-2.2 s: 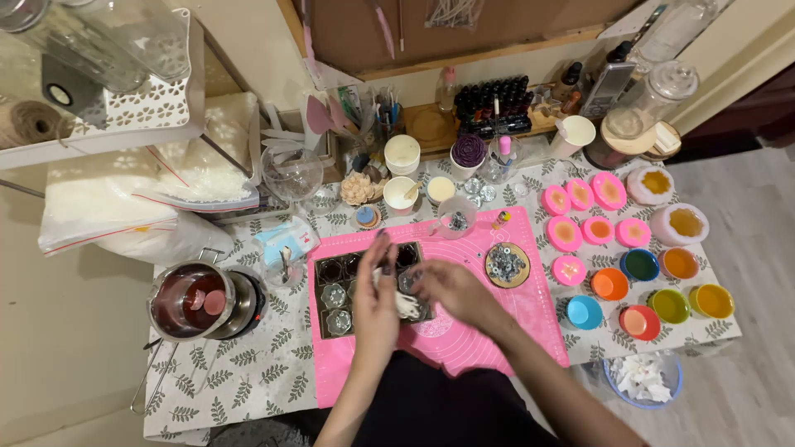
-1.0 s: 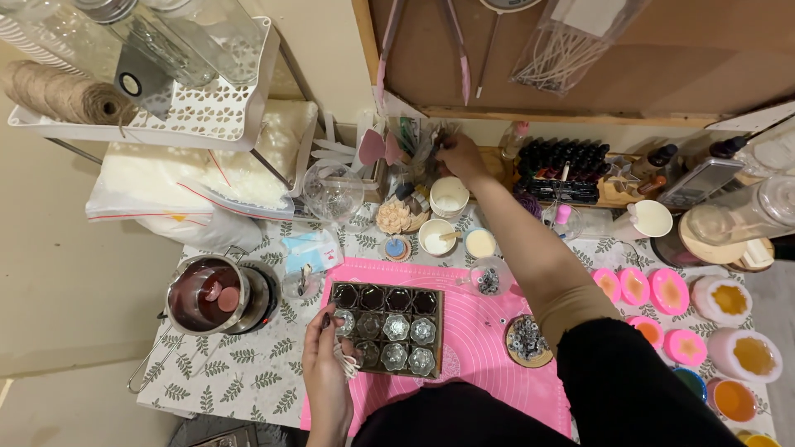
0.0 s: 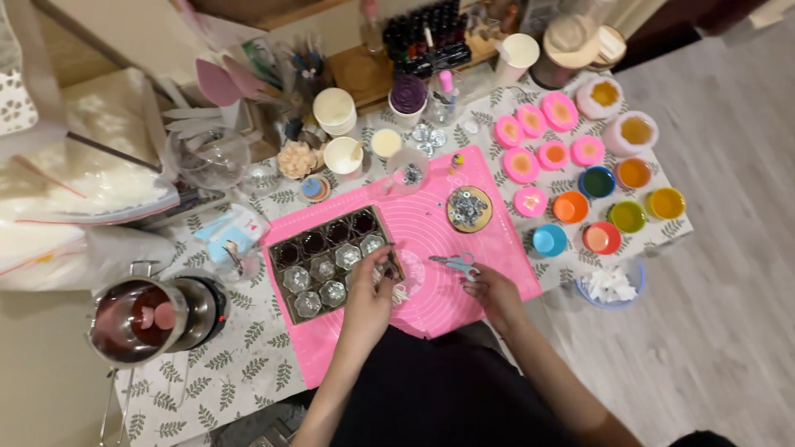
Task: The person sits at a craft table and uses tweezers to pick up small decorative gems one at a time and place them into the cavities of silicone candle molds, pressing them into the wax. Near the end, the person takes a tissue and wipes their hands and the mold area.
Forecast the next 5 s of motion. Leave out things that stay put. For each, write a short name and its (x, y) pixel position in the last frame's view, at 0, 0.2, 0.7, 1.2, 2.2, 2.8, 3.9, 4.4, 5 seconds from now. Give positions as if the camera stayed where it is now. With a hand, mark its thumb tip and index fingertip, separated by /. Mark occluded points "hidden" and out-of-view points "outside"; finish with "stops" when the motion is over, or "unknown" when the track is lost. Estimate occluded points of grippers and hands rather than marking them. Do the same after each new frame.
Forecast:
bundle of short white candle wicks: (399, 292) (420, 302) hidden hidden hidden (407, 245) stops
black tweezers: hidden hidden hidden hidden hidden hidden (504, 167) (457, 217) (371, 263)
small round metal wick tab: hidden hidden hidden hidden (418, 178) (389, 143) (380, 187) (329, 227) (296, 237)
left hand: (385, 276)/(383, 246) (410, 286)/(417, 264) (411, 242)/(403, 224) (413, 237)/(400, 215) (411, 191)/(411, 171) (384, 161)/(377, 141) (371, 212)/(392, 180) (321, 244)/(344, 220) (279, 254)/(312, 229)
right hand: (481, 275)/(469, 265) (483, 283)/(485, 268) (432, 213)/(430, 206) (430, 202)/(431, 198) (431, 180)/(420, 167) (430, 101)/(435, 92) (527, 176)/(510, 174) (479, 239)/(441, 215) (397, 280)/(387, 258)

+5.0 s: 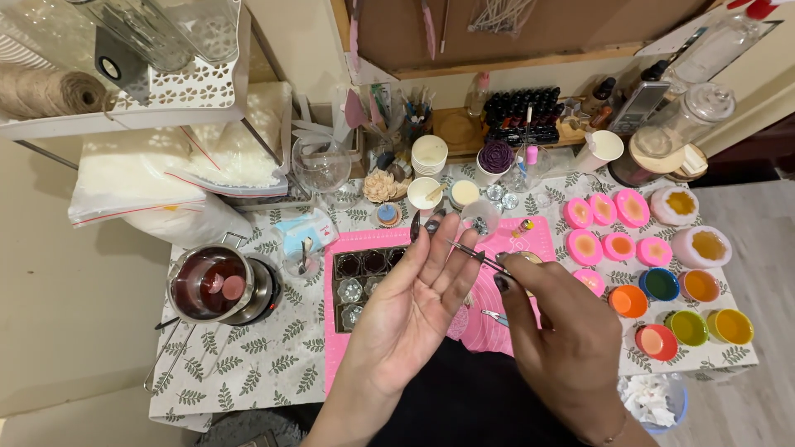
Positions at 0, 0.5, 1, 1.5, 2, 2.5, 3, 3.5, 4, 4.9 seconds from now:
black tweezers: (489, 262) (483, 254) (492, 266) (473, 264) (472, 275) (491, 269) (472, 274) (466, 289) (480, 316) (472, 326)
small round metal wick tab: (431, 226) (438, 229) (435, 228) (428, 232) (461, 245) (471, 253) (453, 261) (460, 259) (470, 280) (464, 286)
left hand: (414, 235)/(445, 223) (426, 242)/(447, 230) (422, 242)/(439, 227) (414, 241)/(434, 224) (444, 263)/(451, 236) (398, 248)/(428, 250) (433, 252)/(454, 276) (425, 256)/(435, 270) (467, 293)/(476, 241) (462, 304)/(482, 282)
right hand: (507, 283)/(508, 260) (501, 272)/(504, 252) (495, 280)/(494, 251) (475, 286)/(467, 259) (484, 294)/(470, 274) (495, 285)/(495, 262) (479, 291)/(473, 273) (472, 297)/(456, 290) (483, 311)/(462, 300) (486, 320)/(469, 330)

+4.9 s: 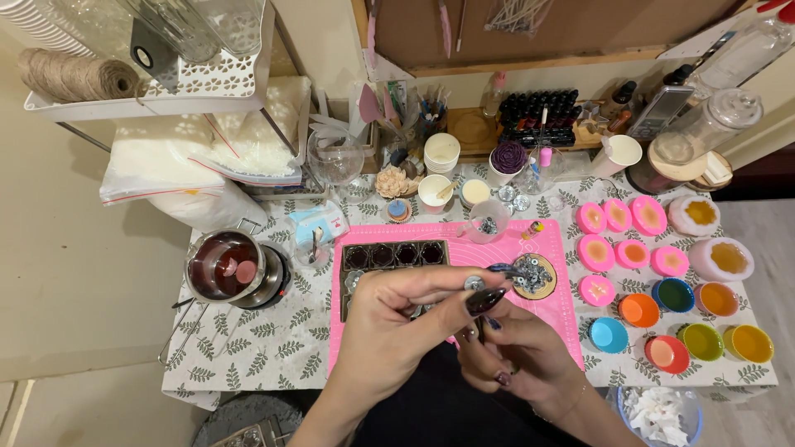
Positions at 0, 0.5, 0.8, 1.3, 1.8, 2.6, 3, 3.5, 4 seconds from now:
black tweezers: (479, 325) (482, 325) (482, 325) (487, 298) (500, 296) (502, 254) (506, 236) (497, 267) (495, 266)
small round metal wick tab: (473, 284) (472, 282) (471, 282) (462, 288) (472, 289) (475, 271) (467, 246) (443, 237) (451, 238)
left hand: (470, 300)/(491, 280) (468, 295)/(491, 278) (467, 295)/(489, 281) (460, 301)/(481, 276) (461, 299)/(471, 270) (460, 284)/(465, 273) (460, 241)/(461, 244) (429, 237)/(452, 239) (443, 239)/(458, 244)
right hand: (494, 320)/(476, 329) (494, 324)/(482, 337) (497, 326)/(485, 344) (499, 310)/(480, 294) (508, 312)/(500, 288) (493, 272)/(482, 262) (484, 254)/(479, 242) (503, 273)/(504, 260) (505, 275)/(505, 263)

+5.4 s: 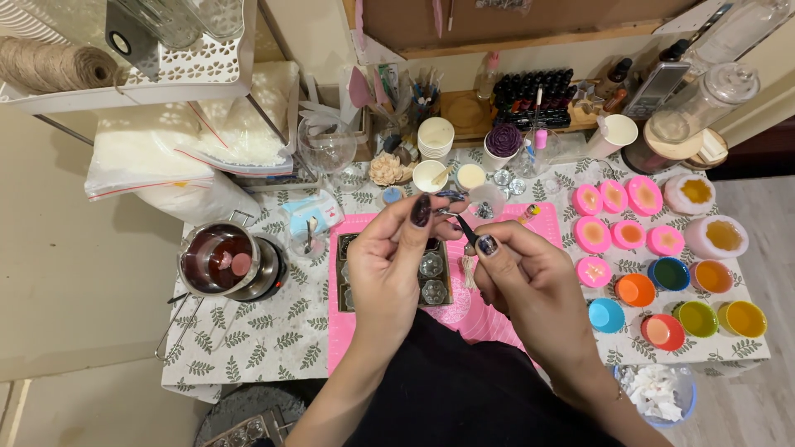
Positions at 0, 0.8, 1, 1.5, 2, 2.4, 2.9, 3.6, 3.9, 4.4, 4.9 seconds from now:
black tweezers: (471, 236) (476, 266) (478, 265) (479, 275) (475, 275) (476, 291) (468, 294) (463, 304) (466, 304) (476, 286) (465, 281)
small round metal wick tab: (439, 211) (466, 232) (457, 242) (453, 262) (462, 252) (463, 271) (454, 268) (449, 258) (454, 261) (448, 264) (432, 257)
left hand: (425, 215)/(441, 198) (445, 248)/(444, 225) (444, 257)/(442, 219) (433, 265)/(454, 251) (441, 276)/(444, 241) (432, 282)/(462, 260) (437, 279)/(459, 267) (431, 268)/(453, 256) (434, 271)/(456, 259) (432, 273)/(451, 259) (423, 264)/(442, 251)
right hand: (486, 246)/(471, 250) (490, 270)/(471, 269) (490, 275)/(471, 266) (494, 287)/(484, 275) (490, 291)/(482, 276) (491, 297)/(470, 295) (480, 298)/(456, 277) (475, 296)/(459, 317) (478, 300)/(465, 324) (491, 302)/(477, 291) (487, 292)/(465, 286)

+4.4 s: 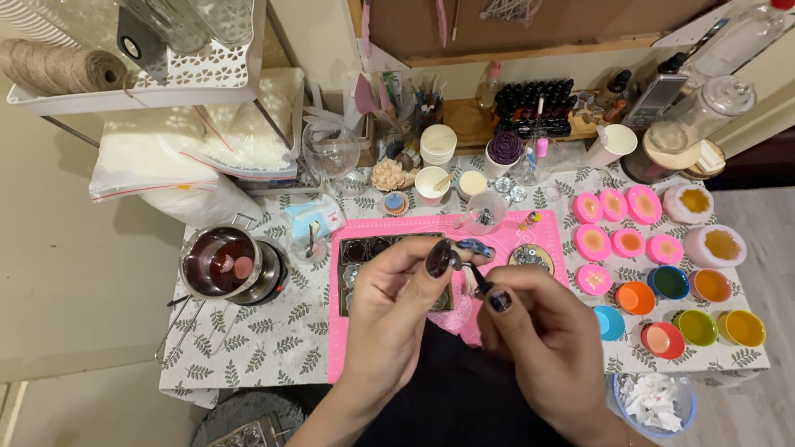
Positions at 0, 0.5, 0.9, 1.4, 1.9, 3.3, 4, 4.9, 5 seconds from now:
black tweezers: (482, 283) (470, 278) (466, 288) (470, 272) (494, 274) (482, 272) (486, 278) (463, 263) (461, 260)
small round metal wick tab: (455, 261) (439, 254) (438, 250) (432, 249) (435, 233) (433, 239) (435, 236) (423, 243) (420, 242)
left hand: (440, 267)/(459, 255) (431, 260)/(449, 248) (431, 260)/(451, 243) (421, 252)/(448, 240) (411, 241)/(433, 228) (414, 254)/(424, 236) (415, 250)/(428, 234) (405, 248)/(425, 236) (398, 245)/(424, 235)
right hand: (496, 299)/(482, 289) (492, 290)/(470, 284) (484, 281)/(468, 301) (487, 285)/(478, 279) (504, 282)/(504, 274) (491, 280)/(500, 270) (477, 283)/(497, 269) (478, 276)/(485, 258) (477, 278)/(479, 253)

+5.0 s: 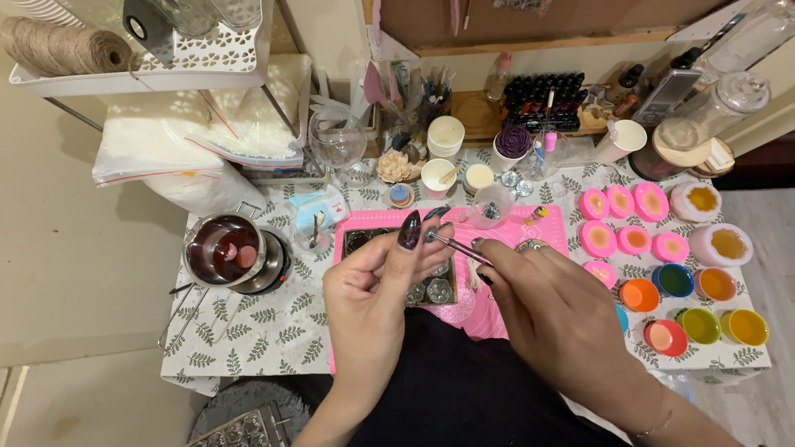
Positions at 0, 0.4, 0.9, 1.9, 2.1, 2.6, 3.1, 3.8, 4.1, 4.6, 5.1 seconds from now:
black tweezers: (472, 253) (481, 267) (488, 292) (489, 296) (485, 294) (467, 285) (475, 271) (471, 275) (486, 274) (454, 281) (453, 280)
small round metal wick tab: (430, 235) (436, 260) (452, 294) (446, 292) (437, 290) (428, 281) (431, 262) (432, 274) (418, 259) stops
left hand: (408, 238)/(434, 228) (412, 249)/(433, 236) (450, 307)/(439, 286) (441, 303)/(430, 270) (444, 300)/(434, 270) (418, 281)/(415, 267) (421, 272)/(415, 230) (416, 267)/(412, 258) (403, 259)/(408, 254) (401, 255)/(398, 246) (405, 254)/(392, 250)
right hand: (487, 272)/(491, 247) (505, 282)/(491, 256) (519, 302)/(503, 284) (526, 288)/(516, 279) (518, 289)/(511, 278) (497, 291)/(490, 277) (504, 275)/(497, 266) (501, 271)/(495, 262) (511, 278)/(504, 263) (462, 298)/(467, 274) (460, 301)/(461, 272)

